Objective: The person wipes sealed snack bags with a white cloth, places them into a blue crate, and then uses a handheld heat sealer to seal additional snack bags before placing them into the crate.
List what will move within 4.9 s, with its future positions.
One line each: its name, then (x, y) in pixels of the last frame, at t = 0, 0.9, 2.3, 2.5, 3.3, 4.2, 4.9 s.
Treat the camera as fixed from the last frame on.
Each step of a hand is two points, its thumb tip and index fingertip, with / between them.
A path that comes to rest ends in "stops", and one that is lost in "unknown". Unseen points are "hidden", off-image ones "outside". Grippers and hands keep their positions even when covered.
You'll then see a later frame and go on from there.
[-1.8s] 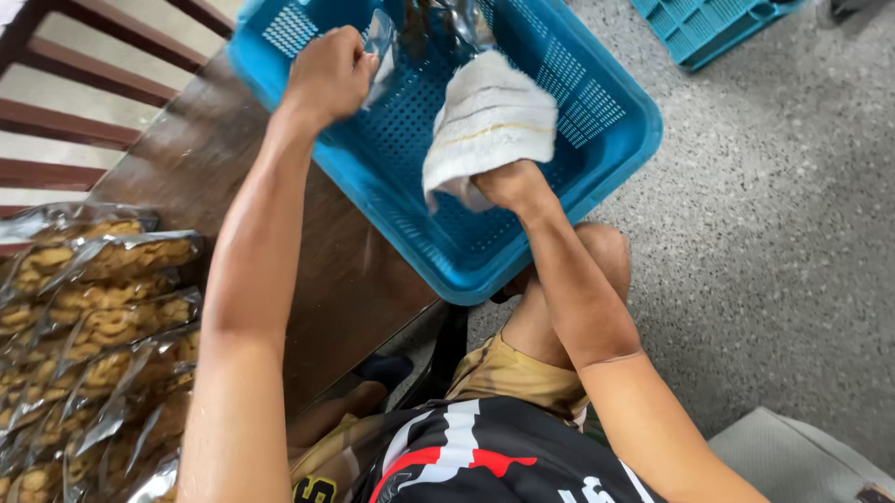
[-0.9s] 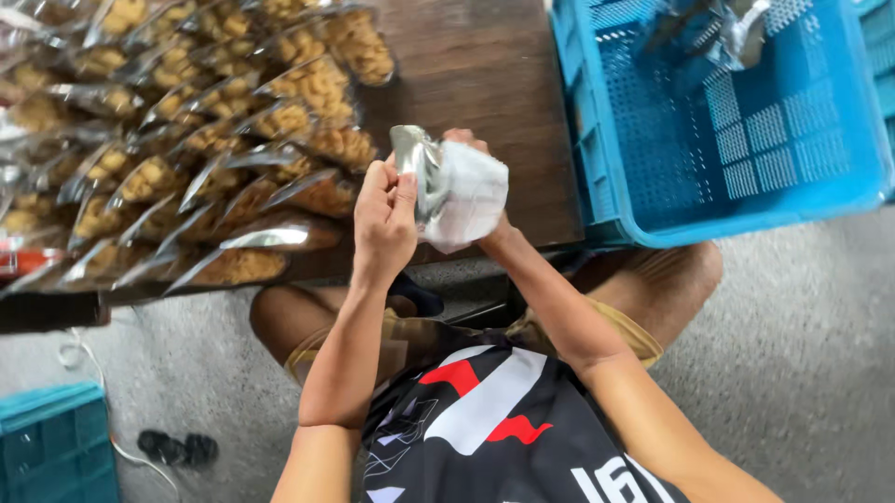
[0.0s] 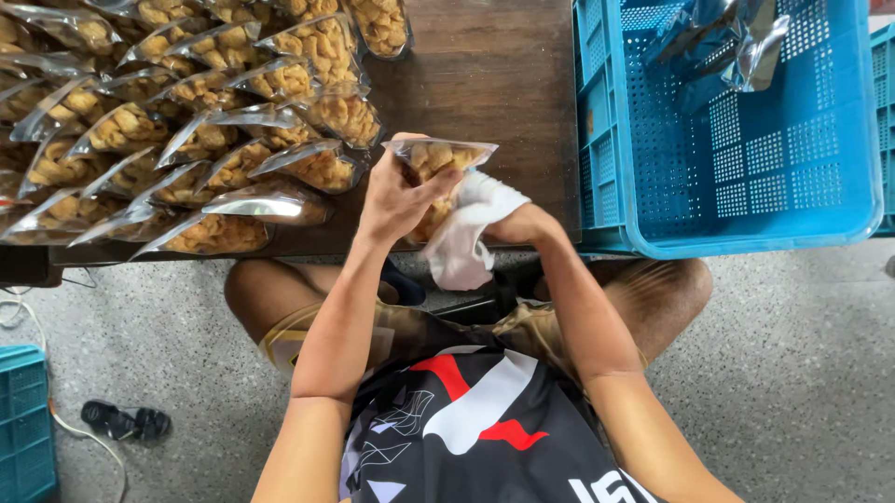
white cloth: (468, 231) (504, 203) (515, 206) (510, 208) (512, 210) (503, 210) (479, 88)
clear and silver snack bag: (436, 179) (449, 190) (455, 203) (451, 204) (452, 203) (447, 203) (444, 90)
left hand: (458, 182)/(436, 147) (483, 191)/(447, 155) (497, 179)/(489, 187) (493, 173)/(485, 181) (494, 178)/(479, 191) (490, 178)/(486, 176) (431, 151)/(429, 143)
right hand: (468, 227)/(456, 206) (497, 181)/(495, 166) (512, 192)/(511, 181) (507, 197)/(507, 182) (508, 198)/(513, 185) (510, 183)/(510, 176) (472, 74)/(481, 68)

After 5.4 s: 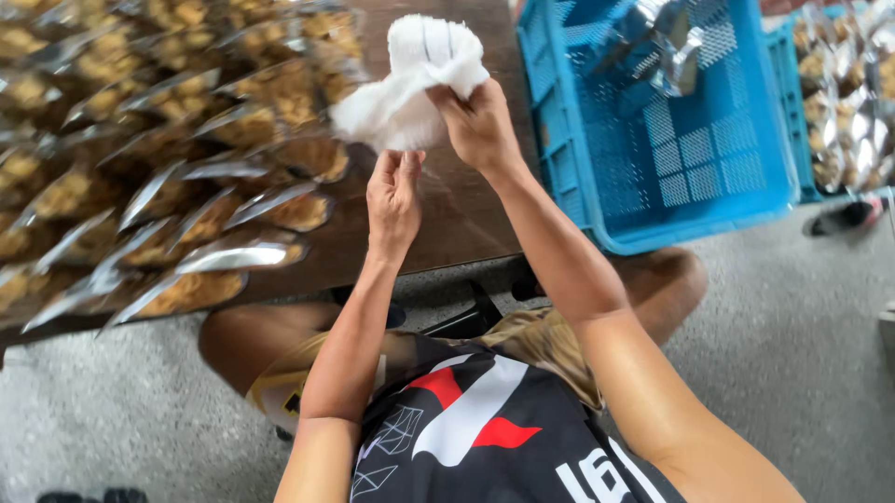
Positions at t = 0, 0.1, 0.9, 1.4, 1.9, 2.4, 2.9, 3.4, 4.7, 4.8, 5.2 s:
white cloth: (413, 87) (444, 96) (718, 137) (734, 126) (513, 187) (442, 220) (458, 244) (432, 209) (476, 235) stops
clear and silver snack bag: (675, 63) (675, 63) (662, 77) (735, 53) (493, 179) (422, 190) (442, 226) (437, 254) (444, 220) (447, 221) (447, 230)
left hand: (414, 155)/(424, 163) (444, 146)/(457, 156) (665, 62)/(669, 57) (689, 64)/(683, 52) (472, 185)/(462, 192) (408, 224)/(412, 228) (457, 246)/(438, 186) (459, 248)/(426, 205) (450, 183)/(446, 193) (448, 187)/(447, 197) (451, 196)/(446, 202)
right hand: (437, 91)/(432, 80) (476, 108)/(471, 92) (732, 142)/(728, 125) (698, 144)/(727, 108) (458, 208)/(497, 146) (415, 244)/(410, 210) (459, 276)/(450, 202) (445, 234)/(451, 201) (477, 211)/(487, 213) (475, 214)/(483, 208) (477, 220)/(481, 201)

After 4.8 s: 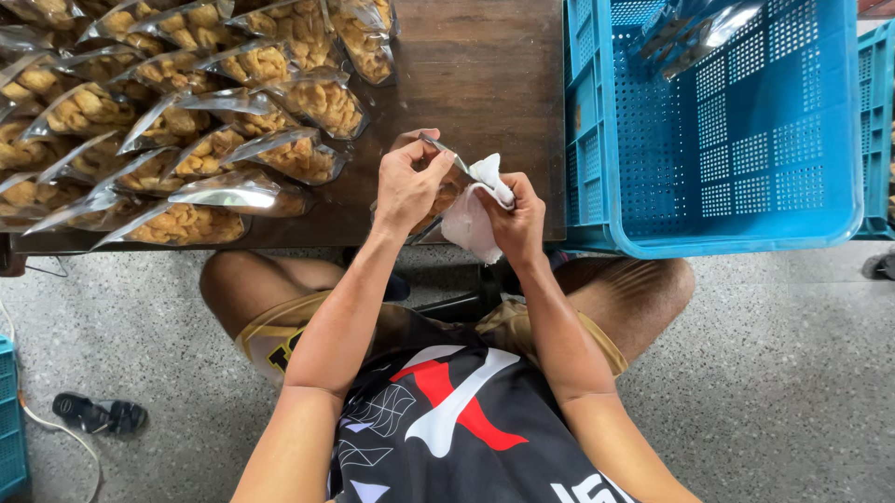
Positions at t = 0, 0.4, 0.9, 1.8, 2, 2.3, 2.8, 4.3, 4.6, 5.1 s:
white cloth: (475, 212) (474, 213) (463, 219) (480, 223) (474, 227) (464, 219) (427, 139) (782, 106) (775, 136) (767, 150)
clear and silver snack bag: (439, 189) (440, 197) (430, 201) (442, 200) (433, 199) (429, 199) (413, 94) outside stops
clear and silver snack bag: (710, 39) (710, 39) (710, 39) (710, 39) (710, 39) (710, 39) (710, 39) (710, 39) (710, 39) (663, 56)
left hand: (449, 154)/(448, 166) (451, 164)/(446, 171) (430, 155)/(431, 161) (470, 188)/(459, 185) (459, 187)/(456, 179) (450, 184)/(447, 171) (391, 156)/(392, 143) outside/(885, 37) (838, 126)/(802, 134) unknown
right hand: (478, 188)/(488, 183) (476, 195)/(484, 175) (463, 207)/(471, 172) (485, 184)/(486, 173) (475, 170)/(484, 174) (465, 168)/(477, 171) (422, 79)/(438, 76) (737, 138)/(720, 137) (754, 155)/(748, 136) (790, 166)/(771, 140)

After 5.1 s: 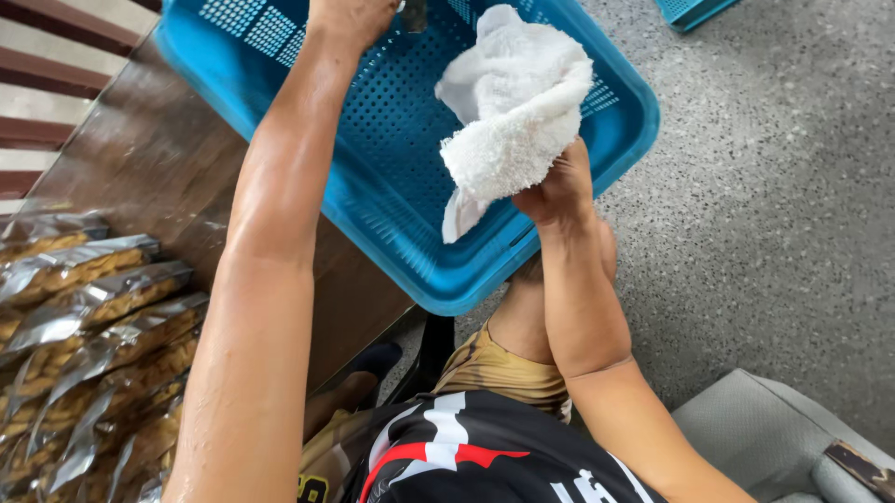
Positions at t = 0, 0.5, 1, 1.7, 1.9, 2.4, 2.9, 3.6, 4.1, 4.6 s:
white cloth: (510, 112) (474, 124) (290, 276) (268, 336) (221, 349) (318, 363) (242, 392) (295, 397) (338, 347) (344, 344)
clear and silver snack bag: (356, 86) (310, 179) (257, 286) (253, 369) (255, 380) (316, 337) (293, 375) (299, 374) (298, 343) (317, 347)
right hand: (540, 116)/(510, 92) (475, 140)/(460, 125) (295, 355)/(258, 315) (289, 382)/(246, 347) (273, 398)/(235, 373) (308, 370)/(296, 349) (276, 408)/(234, 389) (290, 398)/(268, 377) (330, 336)/(316, 323) (339, 334)/(327, 328)

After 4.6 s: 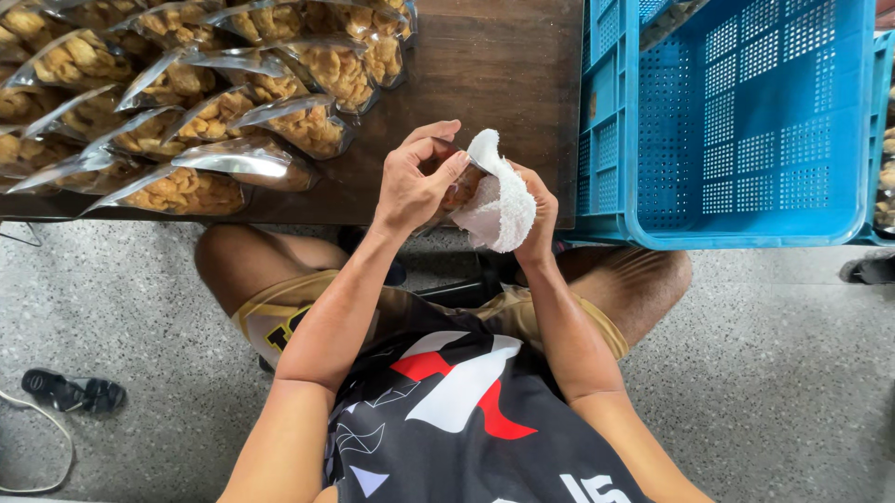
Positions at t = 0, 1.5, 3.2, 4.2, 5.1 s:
white cloth: (499, 198) (429, 130) (758, 153) (496, 169) (486, 206)
clear and silver snack bag: (459, 186) (389, 110) (377, 101) stops
clear and silver snack bag: (671, 20) (671, 20) hidden (462, 143) (447, 164)
left hand: (465, 159)/(461, 164) (403, 159)/(399, 143) unknown
right hand: (506, 187)/(501, 174) (435, 115)/(436, 94) (762, 151)/(759, 136) (459, 164)/(493, 122) (484, 218)/(487, 182)

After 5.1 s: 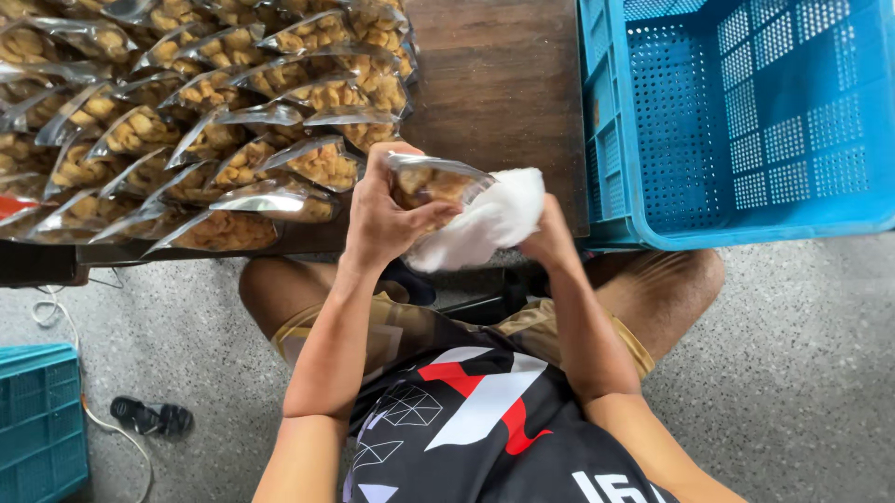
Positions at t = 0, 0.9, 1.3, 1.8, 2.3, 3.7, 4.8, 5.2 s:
white cloth: (482, 221) (512, 201) (508, 202) (501, 213) (523, 215) (491, 199) (517, 202) (540, 184)
clear and silver snack bag: (434, 184) (455, 192) (448, 185) (447, 195) (473, 198) (428, 202) (450, 216) (462, 206)
left hand: (456, 216)/(425, 162) (478, 215)/(439, 180) (459, 188)/(454, 202) (445, 184)/(451, 190) (498, 205)/(485, 210) (454, 190)/(451, 192) (463, 245)/(432, 184) (474, 217)/(463, 187)
right hand: (482, 232)/(481, 197) (507, 207)/(503, 201) (499, 214)/(496, 195) (487, 227)/(486, 201) (529, 221)/(522, 201) (489, 211)/(479, 188) (507, 202)/(505, 192) (540, 173)/(532, 163)

